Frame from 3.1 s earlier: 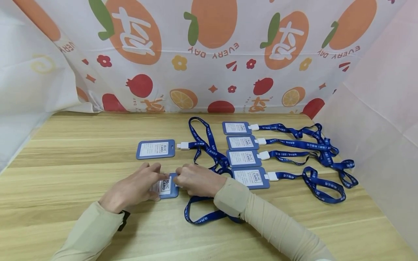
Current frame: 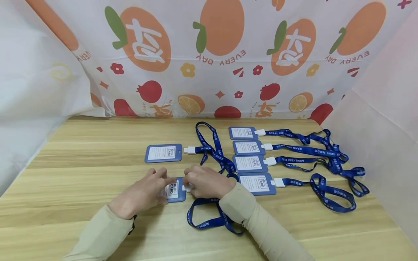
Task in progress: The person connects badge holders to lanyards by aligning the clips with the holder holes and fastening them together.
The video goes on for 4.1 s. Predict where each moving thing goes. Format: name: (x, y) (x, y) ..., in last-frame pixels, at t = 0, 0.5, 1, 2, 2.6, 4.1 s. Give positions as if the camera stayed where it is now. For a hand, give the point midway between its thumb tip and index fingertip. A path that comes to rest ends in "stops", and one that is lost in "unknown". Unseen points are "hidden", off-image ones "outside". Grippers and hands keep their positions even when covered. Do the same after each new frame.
blue lanyard with white clip: (214, 151) (214, 151) (214, 151) (216, 141) (216, 138) (215, 137)
left hand: (160, 194) (161, 194) (161, 180) (159, 163) (155, 159) (153, 156)
right hand: (177, 190) (175, 189) (176, 175) (179, 162) (177, 157) (179, 153)

